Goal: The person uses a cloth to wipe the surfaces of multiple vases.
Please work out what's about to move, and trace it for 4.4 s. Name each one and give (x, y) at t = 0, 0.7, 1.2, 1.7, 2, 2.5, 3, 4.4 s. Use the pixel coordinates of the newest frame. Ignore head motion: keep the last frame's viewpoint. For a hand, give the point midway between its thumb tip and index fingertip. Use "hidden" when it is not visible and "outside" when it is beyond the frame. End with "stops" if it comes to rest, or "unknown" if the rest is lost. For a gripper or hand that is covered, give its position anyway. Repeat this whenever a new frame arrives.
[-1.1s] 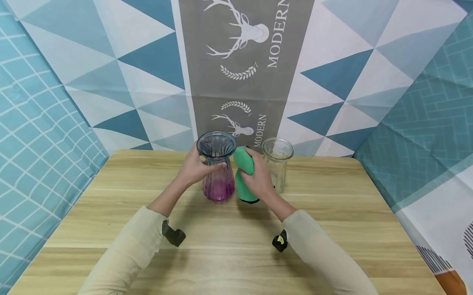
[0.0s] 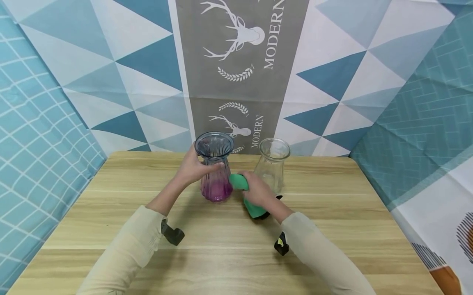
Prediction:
green cleaning cloth: (248, 197) (237, 180) (246, 197) (246, 192) (242, 174) (238, 182) (248, 200) (247, 201)
right hand: (236, 182) (229, 162) (234, 182) (236, 175) (234, 156) (229, 166) (235, 185) (234, 185)

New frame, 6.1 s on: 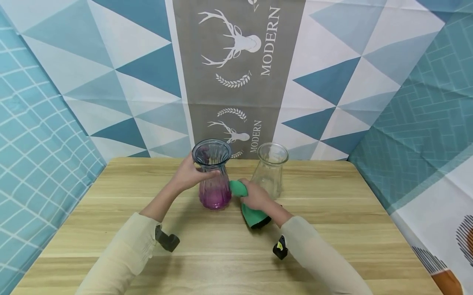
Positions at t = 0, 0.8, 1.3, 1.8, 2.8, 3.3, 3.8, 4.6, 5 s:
green cleaning cloth: (248, 205) (236, 185) (244, 201) (234, 180) (245, 198) (235, 181) (240, 197) (236, 174) (236, 184)
right hand: (234, 190) (226, 168) (232, 185) (225, 162) (232, 182) (224, 163) (227, 182) (225, 155) (223, 168)

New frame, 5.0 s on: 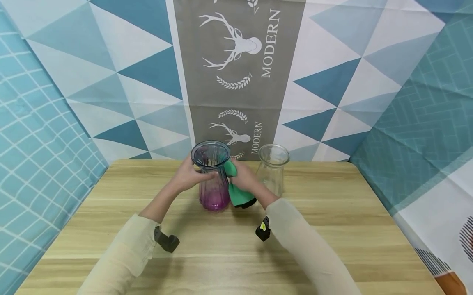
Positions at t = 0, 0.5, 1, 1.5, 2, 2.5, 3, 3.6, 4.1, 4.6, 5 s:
green cleaning cloth: (237, 185) (241, 200) (237, 187) (238, 198) (245, 210) (245, 197) (237, 185) (239, 195) (245, 205) (236, 183) (236, 190)
right hand: (224, 169) (232, 185) (227, 167) (228, 181) (233, 194) (234, 180) (226, 166) (228, 179) (232, 190) (227, 165) (225, 173)

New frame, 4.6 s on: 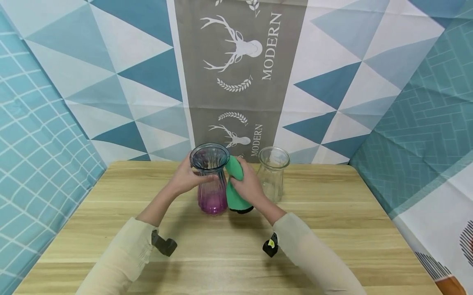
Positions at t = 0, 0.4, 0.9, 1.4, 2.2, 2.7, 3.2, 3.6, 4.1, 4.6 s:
green cleaning cloth: (236, 185) (236, 192) (242, 205) (244, 196) (240, 203) (246, 208) (236, 188) (242, 201) (246, 199) (249, 200)
left hand: (208, 162) (208, 162) (208, 162) (208, 163) (208, 163) (208, 163) (208, 163) (207, 163) (199, 165) (194, 179)
right hand: (227, 167) (225, 175) (232, 190) (233, 180) (229, 188) (233, 192) (225, 170) (227, 184) (231, 182) (235, 183)

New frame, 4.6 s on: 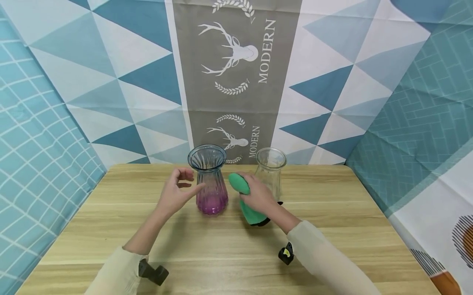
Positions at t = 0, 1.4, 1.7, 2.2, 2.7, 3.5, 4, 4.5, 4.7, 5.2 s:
green cleaning cloth: (248, 200) (280, 204) (286, 204) (295, 199) (290, 195) (284, 198) (285, 208) (292, 189) (288, 190) (288, 203)
left hand: (193, 179) (245, 183) (250, 177) (255, 168) (261, 161) stops
right hand: (234, 183) (266, 186) (273, 187) (285, 183) (283, 181) (277, 186) (277, 201) (288, 177) (282, 179) (280, 194)

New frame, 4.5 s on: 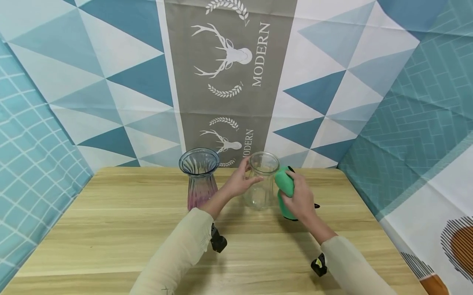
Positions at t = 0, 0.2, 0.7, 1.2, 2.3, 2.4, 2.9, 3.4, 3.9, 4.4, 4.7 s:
green cleaning cloth: (286, 193) (281, 194) (281, 207) (287, 202) (277, 212) (278, 214) (285, 193) (281, 200) (283, 217) (291, 205) (290, 201)
right hand: (281, 181) (275, 183) (274, 198) (281, 191) (271, 208) (271, 209) (280, 182) (275, 190) (275, 210) (284, 192) (284, 186)

